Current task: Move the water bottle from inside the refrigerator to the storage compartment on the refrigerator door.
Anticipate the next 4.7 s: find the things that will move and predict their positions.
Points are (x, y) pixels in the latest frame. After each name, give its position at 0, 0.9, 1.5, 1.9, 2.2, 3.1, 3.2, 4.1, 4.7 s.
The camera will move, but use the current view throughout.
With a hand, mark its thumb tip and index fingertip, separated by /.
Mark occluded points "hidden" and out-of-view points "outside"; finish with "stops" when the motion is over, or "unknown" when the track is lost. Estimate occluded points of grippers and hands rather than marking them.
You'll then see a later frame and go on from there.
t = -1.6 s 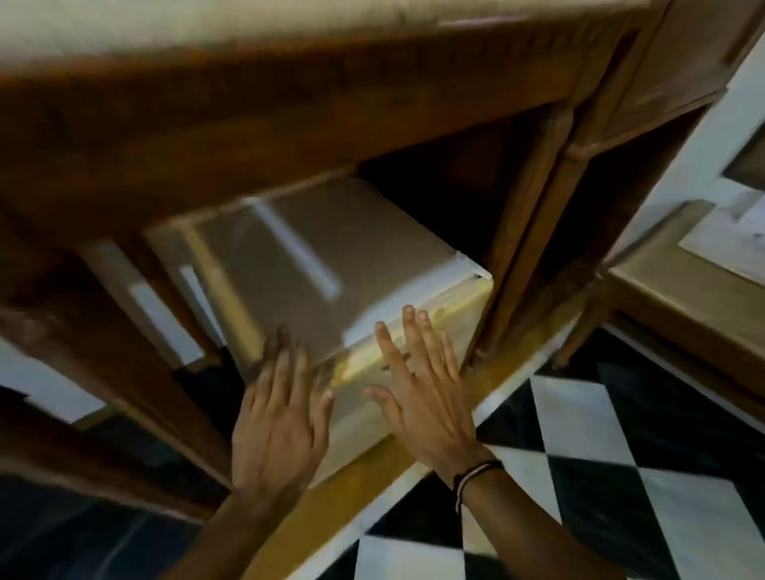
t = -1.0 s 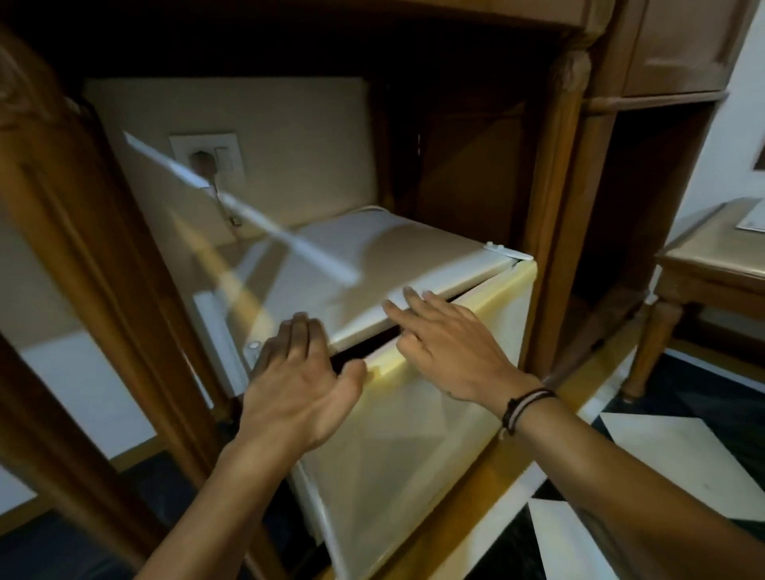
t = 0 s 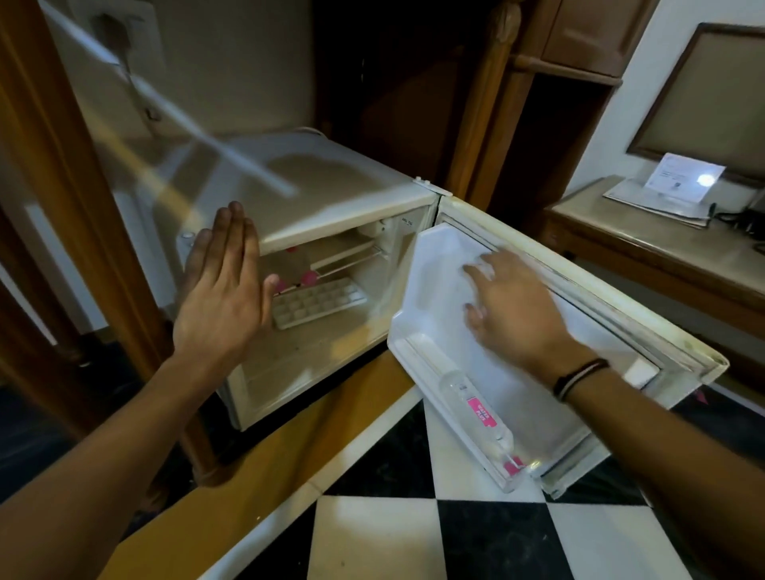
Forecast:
white mini refrigerator door: (538, 347) (525, 337) stops
clear water bottle with pink cap: (482, 416) (488, 414) (427, 356) (417, 325) stops
clear water bottle with pink cap: (293, 267) (293, 267) (293, 267) (293, 267) (293, 267) (295, 264) (295, 264) (406, 316) (436, 333)
left hand: (269, 268)/(234, 215) (270, 267)/(238, 215) (274, 269)/(239, 216) (276, 268)/(241, 217) (267, 263)/(243, 212) (261, 254)/(236, 203) (260, 256)/(235, 202) (245, 260)/(214, 211) (249, 263)/(213, 210)
right hand: (470, 309)/(470, 273) (480, 417)/(500, 414) (429, 346)/(431, 332) (407, 306)/(423, 293) (412, 295)/(418, 287) (313, 285)/(318, 280) (304, 278)/(316, 275) (422, 276)/(419, 268) (442, 295)/(438, 278)

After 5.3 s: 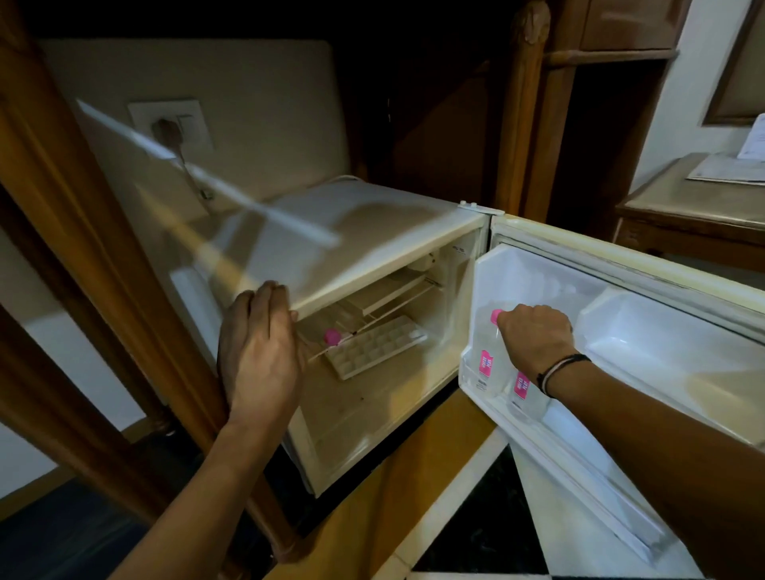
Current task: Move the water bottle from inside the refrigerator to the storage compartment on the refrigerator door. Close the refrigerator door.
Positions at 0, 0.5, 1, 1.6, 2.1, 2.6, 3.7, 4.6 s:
white mini refrigerator door: (622, 371) (622, 371) (622, 371) (622, 371) (622, 371) (622, 371) (622, 371) (652, 416)
clear water bottle with pink cap: (316, 325) (316, 325) (330, 321) (455, 383) (556, 401) (566, 423) (559, 430) (559, 430)
left hand: (277, 314)/(272, 285) (282, 336)/(274, 302) (285, 326)/(279, 298) (303, 314)/(295, 282) (308, 311)/(295, 283) (309, 310)/(295, 281) (313, 309)/(294, 280) (318, 313)/(297, 288)
right hand: (518, 332)/(506, 320) (336, 351)/(354, 341) (348, 334)/(356, 338) (468, 328)/(467, 318) (528, 325)/(512, 315) (536, 358)/(528, 340) (541, 374)/(526, 339) (539, 316)/(561, 271)

